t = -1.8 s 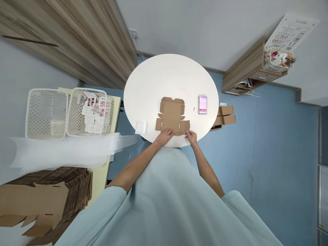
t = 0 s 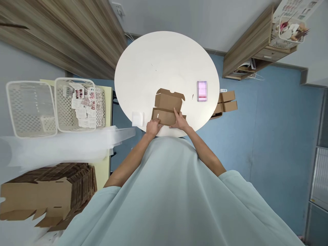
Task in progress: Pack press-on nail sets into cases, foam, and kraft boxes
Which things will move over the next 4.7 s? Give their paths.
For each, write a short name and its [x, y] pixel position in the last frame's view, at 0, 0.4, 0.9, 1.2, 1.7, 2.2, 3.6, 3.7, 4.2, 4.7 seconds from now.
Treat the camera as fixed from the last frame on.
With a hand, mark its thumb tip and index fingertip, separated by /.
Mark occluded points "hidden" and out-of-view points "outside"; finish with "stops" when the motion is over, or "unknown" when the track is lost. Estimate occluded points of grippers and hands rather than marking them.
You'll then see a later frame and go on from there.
left hand: [161, 125]/[161, 122] [153, 121]/[151, 114] [152, 120]/[152, 119] [160, 120]/[159, 118] [157, 121]/[158, 120] [162, 120]/[157, 113] stops
right hand: [169, 127]/[174, 108] [171, 132]/[173, 111] [173, 128]/[173, 109] [173, 130]/[172, 110] [174, 128]/[171, 109] [175, 126]/[171, 109] [183, 119]/[184, 119] [183, 120]/[184, 120] [179, 120]/[180, 119] [178, 120]/[178, 122]

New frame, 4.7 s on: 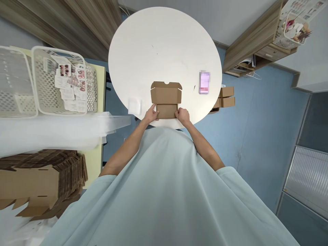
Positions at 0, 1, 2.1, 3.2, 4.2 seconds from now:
white foam-wrapped case: [135, 107] [136, 107] [165, 106] [165, 106] hidden
left hand: [162, 111]/[156, 104] [136, 111]/[130, 109] [161, 110]/[161, 110] [155, 95]/[144, 80] [157, 115]/[155, 104]
right hand: [177, 112]/[177, 114] [177, 111]/[174, 113] [174, 108]/[174, 112] [172, 90]/[177, 82] [179, 113]/[179, 105]

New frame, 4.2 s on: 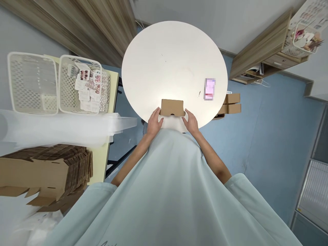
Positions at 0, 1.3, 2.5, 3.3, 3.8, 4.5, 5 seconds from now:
left hand: [162, 118]/[161, 107] [161, 117]/[162, 110] [162, 118]/[162, 113] [160, 117]/[162, 113] [162, 113]/[163, 111] [164, 109]/[163, 105] [164, 109]/[163, 106]
right hand: [183, 117]/[184, 109] [181, 118]/[179, 117] [180, 119]/[179, 122] [181, 117]/[179, 115] [181, 112]/[180, 110] [184, 109]/[184, 105] [183, 109]/[183, 106]

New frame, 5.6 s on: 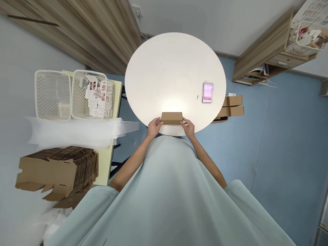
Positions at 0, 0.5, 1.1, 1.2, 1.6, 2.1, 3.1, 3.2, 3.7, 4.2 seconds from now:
kraft cardboard mailer box: [172, 118] [173, 124] [176, 137] [179, 140] [197, 143] [236, 135] [232, 114] [231, 113] [223, 111] [221, 109]
left hand: [163, 123]/[161, 118] [166, 129]/[165, 127] [167, 143]/[165, 138] [169, 146]/[168, 141] [188, 150]/[184, 143] [227, 139]/[221, 135] [225, 121]/[222, 118] [224, 121]/[221, 118] [219, 118]/[216, 117] [216, 117]/[214, 115]
right hand: [181, 121]/[181, 117] [182, 128]/[182, 127] [186, 144]/[188, 141] [189, 148]/[191, 144] [208, 152]/[208, 148] [246, 143]/[241, 141] [239, 119]/[236, 121] [238, 118]/[235, 120] unknown

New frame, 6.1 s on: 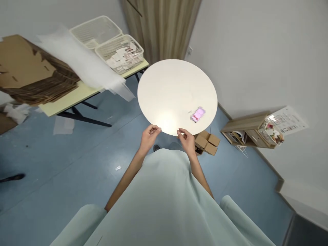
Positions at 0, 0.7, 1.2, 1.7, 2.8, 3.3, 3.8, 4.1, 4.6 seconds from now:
card of red-pink press-on nails: hidden hidden hidden hidden [122, 61] [124, 51] [134, 51] [131, 46] [119, 40]
card of pale mauve press-on nails: hidden hidden hidden hidden [112, 52] [112, 39] [123, 36] [121, 32] [112, 30]
left hand: [162, 129]/[159, 130] [107, 93]/[108, 96] [100, 61]/[102, 65] [119, 57]/[120, 55] [114, 53]/[112, 55] [110, 41]/[108, 44] [120, 41]/[120, 47] [119, 39]/[119, 44] [110, 33]/[108, 36]
right hand: [178, 132]/[177, 129] [133, 95]/[134, 96] [126, 72]/[129, 75] [120, 62]/[128, 72] [128, 63]/[132, 68] [129, 61]/[132, 66] [131, 50]/[135, 64] [128, 45]/[133, 61] [118, 38]/[125, 55]

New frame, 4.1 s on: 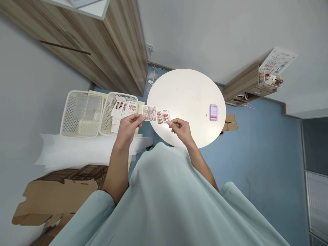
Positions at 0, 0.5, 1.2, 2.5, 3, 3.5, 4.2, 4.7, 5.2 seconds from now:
card of red-pink press-on nails: [163, 117] [155, 122] [164, 118] [175, 116] [173, 118] [171, 120] [170, 123] stops
card of pale mauve press-on nails: [149, 113] [139, 117] [114, 126] [118, 127] stops
left hand: [146, 117]/[143, 119] [134, 119]/[131, 120] [123, 116]/[118, 122] [170, 112]/[168, 116] [169, 113]/[168, 116] [168, 114]/[164, 117] [169, 122]/[174, 116] [170, 122]/[172, 114] [167, 120]/[162, 114]
right hand: [167, 121]/[169, 125] [161, 124]/[164, 128] [170, 122]/[172, 126] [171, 126]/[185, 116] [168, 126]/[178, 118] [176, 125]/[173, 125] [176, 126]/[175, 133] [163, 136]/[169, 134] [176, 127]/[178, 131]

